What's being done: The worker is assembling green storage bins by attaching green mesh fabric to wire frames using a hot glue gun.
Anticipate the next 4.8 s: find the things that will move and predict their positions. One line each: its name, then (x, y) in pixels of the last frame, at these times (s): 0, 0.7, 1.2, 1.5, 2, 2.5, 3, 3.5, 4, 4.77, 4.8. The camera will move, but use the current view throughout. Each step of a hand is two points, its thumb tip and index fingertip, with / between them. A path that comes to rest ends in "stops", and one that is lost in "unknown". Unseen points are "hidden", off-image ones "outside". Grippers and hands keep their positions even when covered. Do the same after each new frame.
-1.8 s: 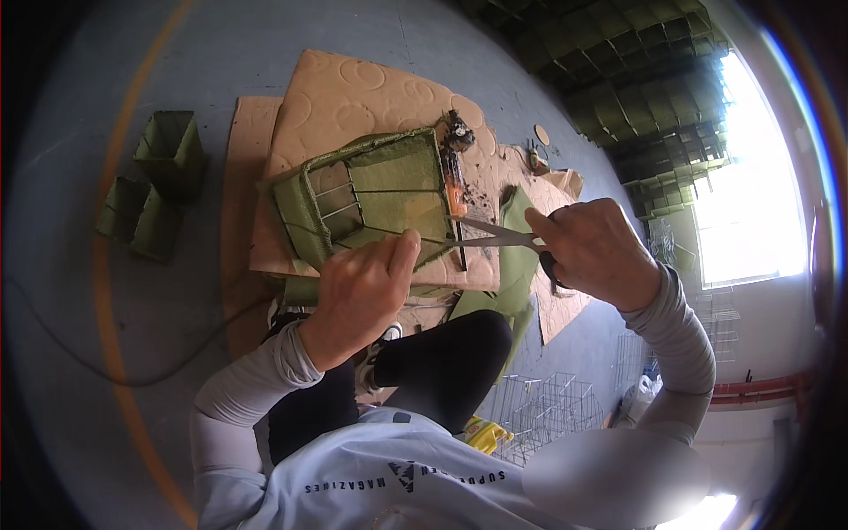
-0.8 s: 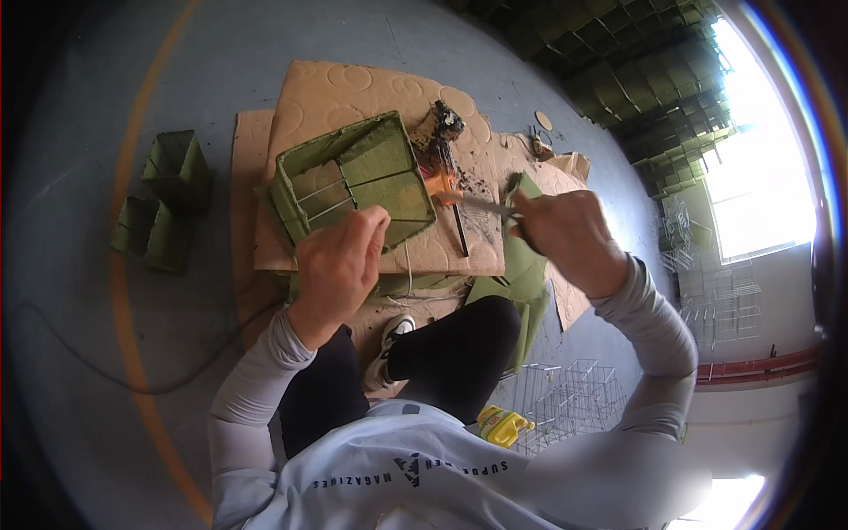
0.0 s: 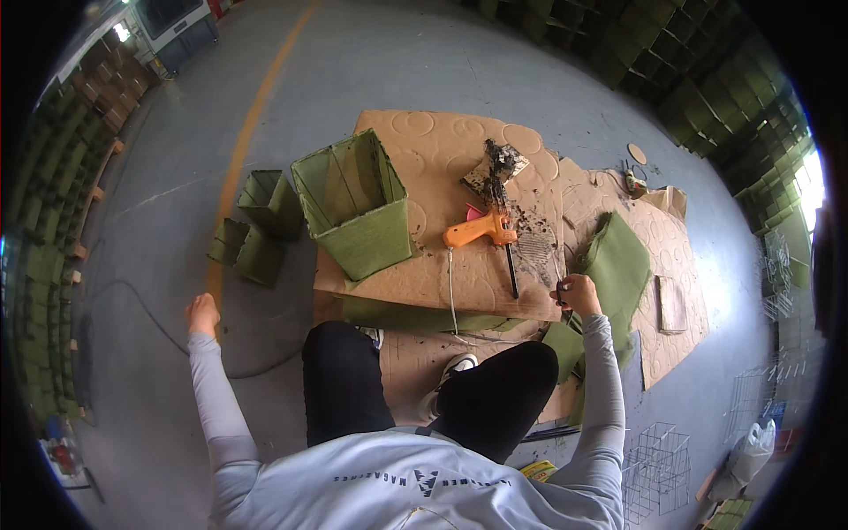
green fabric-covered wire bin: (352, 203) (350, 210) (352, 215) (353, 217) (382, 266) (406, 278) (400, 285) (398, 271) (378, 215) (373, 199) (373, 198)
black-handled scissors: (556, 289) (553, 243) (546, 223) stops
left hand: (217, 286)/(213, 283) (309, 154)/(309, 151) (308, 171)/(315, 165) (304, 179)/(311, 170) (334, 276)/(337, 251) (372, 323)/(387, 282) (362, 324)/(372, 276) (341, 273)/(346, 221) (322, 213)/(336, 181) (363, 165)/(357, 159) (364, 165)/(356, 159)
right hand: (554, 294)/(562, 289) (550, 244)/(557, 240) (549, 232)/(552, 231) (518, 224)/(524, 216) (449, 296)/(448, 277) (447, 357)/(424, 370) (407, 363)/(393, 379) (395, 357)/(398, 364) (359, 314)/(363, 299) (342, 289)/(358, 281) (342, 289)/(357, 281)

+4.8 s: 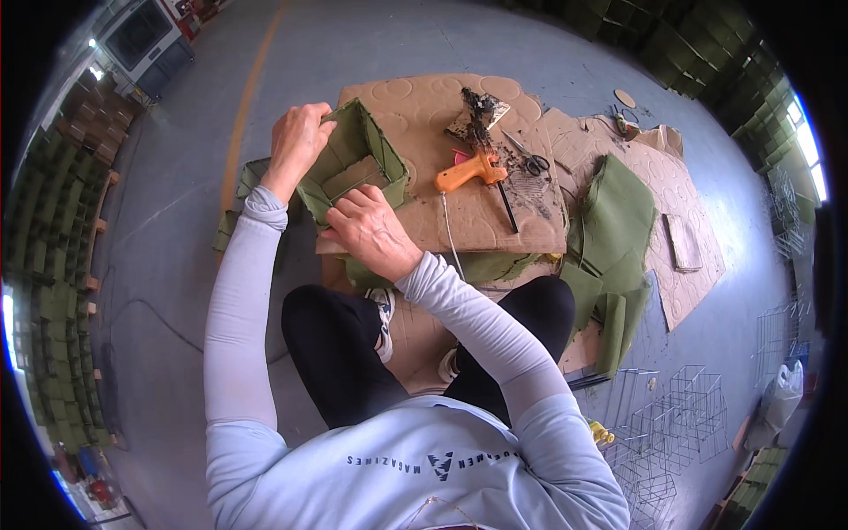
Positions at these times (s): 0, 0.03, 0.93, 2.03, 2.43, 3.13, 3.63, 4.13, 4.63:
green fabric-covered wire bin: (352, 162) (352, 161) (352, 163) (393, 231) (393, 230) (392, 228) (391, 226) (388, 226) (398, 220)
left hand: (332, 120)/(326, 117) (332, 121)/(325, 118) (338, 118)/(334, 108) (395, 277)/(405, 248) (395, 276)/(405, 247) (391, 271)/(399, 241) (391, 268)/(399, 239) (383, 254)/(389, 224) (382, 221)/(389, 198)
right hand: (327, 238)/(340, 226) (327, 238)/(340, 226) (335, 244)/(344, 230) (452, 263)/(442, 266) (450, 253)/(438, 259) (442, 253)/(433, 260) (446, 245)/(437, 250) (443, 251)/(437, 257) (550, 175)/(554, 163)

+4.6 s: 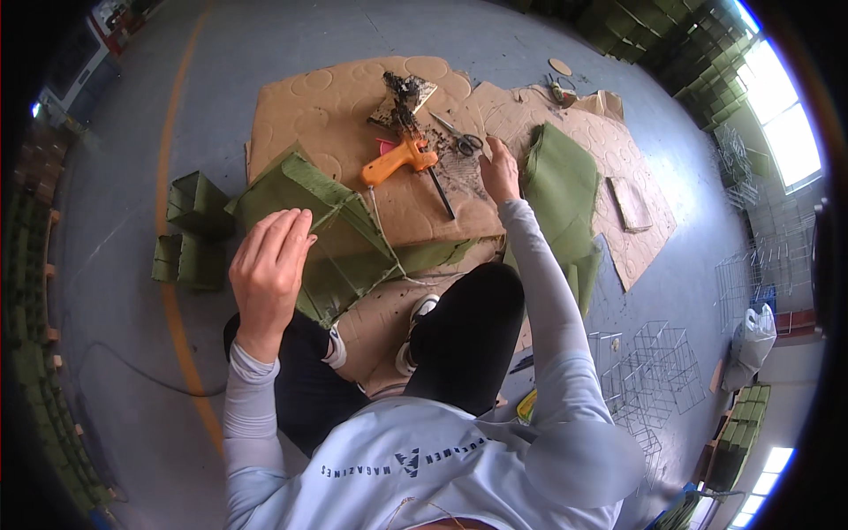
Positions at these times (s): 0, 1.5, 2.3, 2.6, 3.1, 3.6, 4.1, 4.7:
green fabric-covered wire bin: (318, 232) (290, 217) (286, 218) (285, 217) (288, 217) stops
black-handled scissors: (460, 136) (477, 122) (367, 196) (363, 198) (365, 206) (391, 195) (353, 170) (345, 163)
left hand: (302, 236)/(304, 210) (275, 174)/(272, 166) (283, 182)/(278, 173) (280, 179)/(274, 176) (288, 187)/(278, 179) (286, 178)/(281, 164) (269, 171)/(269, 163) (265, 177)/(264, 169)
right hand: (484, 153)/(487, 139) (497, 137)/(451, 131) (397, 211)/(356, 214) (393, 202)/(357, 223) (393, 209)/(361, 234) (391, 243)/(369, 214) (389, 188)/(375, 138) (375, 166)/(362, 131)

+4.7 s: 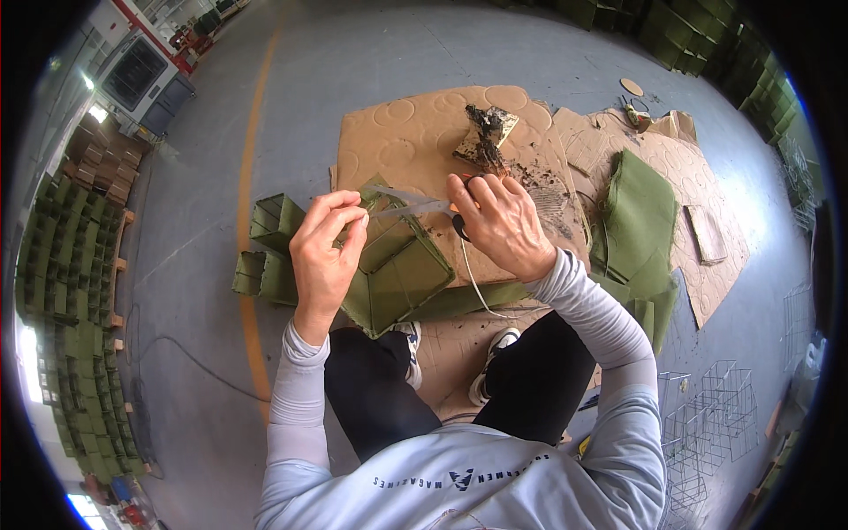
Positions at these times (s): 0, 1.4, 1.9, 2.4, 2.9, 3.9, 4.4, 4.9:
green fabric-covered wire bin: (387, 262) (392, 263) (391, 260) (390, 255) (379, 249) (354, 221) (369, 205) (374, 242)
black-handled scissors: (437, 205) (417, 216) (418, 213) (555, 181) (547, 172) (541, 184) stops
left hand: (360, 218)/(359, 210) (367, 226)/(366, 220) (331, 219)/(327, 214) (369, 215)/(348, 212) (360, 199)/(354, 198) (324, 188)/(321, 170) (308, 214)/(316, 193) (317, 193)/(318, 212)
right hand: (467, 209)/(454, 176) (444, 222)/(442, 194) (447, 220)/(449, 201) (550, 201)/(558, 196) (544, 181)/(550, 179) (348, 150)/(342, 145) (404, 137)/(396, 137) (402, 175)/(408, 177)

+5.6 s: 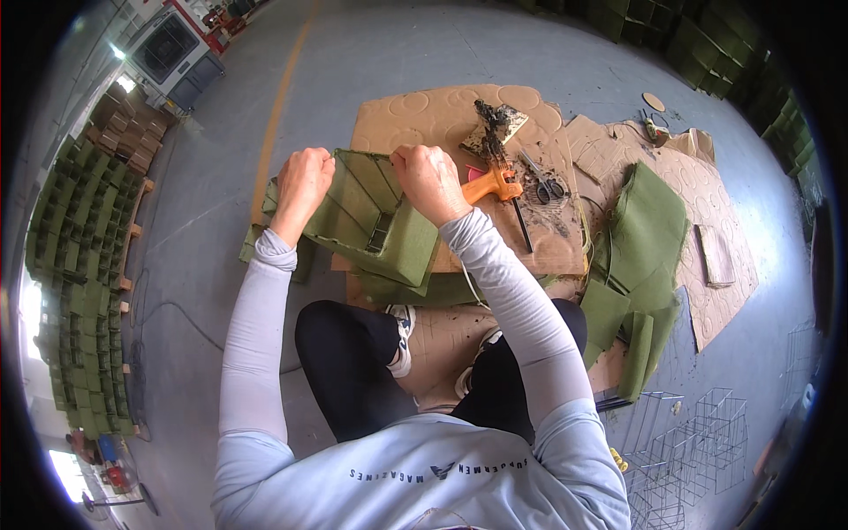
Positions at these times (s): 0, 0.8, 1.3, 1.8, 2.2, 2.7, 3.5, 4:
green fabric-covered wire bin: (374, 219) (357, 223) (292, 248) (238, 245) (222, 271) (249, 308) hidden hidden
left hand: (335, 162)/(326, 164) (310, 186)/(314, 187) (357, 202)/(355, 184) (229, 182)/(230, 190) (164, 270)/(168, 278) (261, 299)/(262, 305) (363, 202)/(363, 201) (453, 231)/(452, 229)
right hand: (398, 157)/(403, 166) (372, 200)/(389, 178) (383, 193)/(389, 165) (410, 201)/(369, 219) (401, 249)/(396, 254) (490, 256)/(482, 261) (630, 357)/(629, 356) (603, 479)/(603, 479)

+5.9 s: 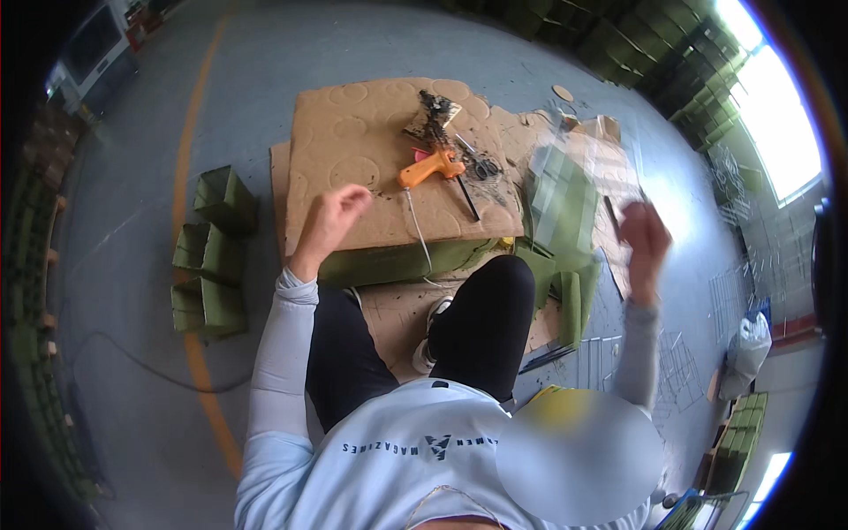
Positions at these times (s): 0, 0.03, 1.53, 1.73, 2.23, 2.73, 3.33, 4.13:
bare wire bin frame: (590, 179) (541, 180) (345, 184) (347, 188) (342, 184) (350, 184) (350, 183) (376, 191)
left hand: (375, 216)/(373, 214) (356, 206)/(355, 202) (353, 198)/(348, 199) (360, 204)/(353, 205) (349, 209)/(326, 168) (359, 206)/(337, 177) (352, 205)/(342, 167) (407, 235)/(417, 214)
right hand: (637, 209)/(626, 203) (617, 181)/(603, 177) (409, 172)/(442, 175) (431, 178)/(448, 180) (360, 180)/(371, 144) (369, 183)/(382, 168) (389, 174)/(390, 150) (529, 349)/(521, 356)

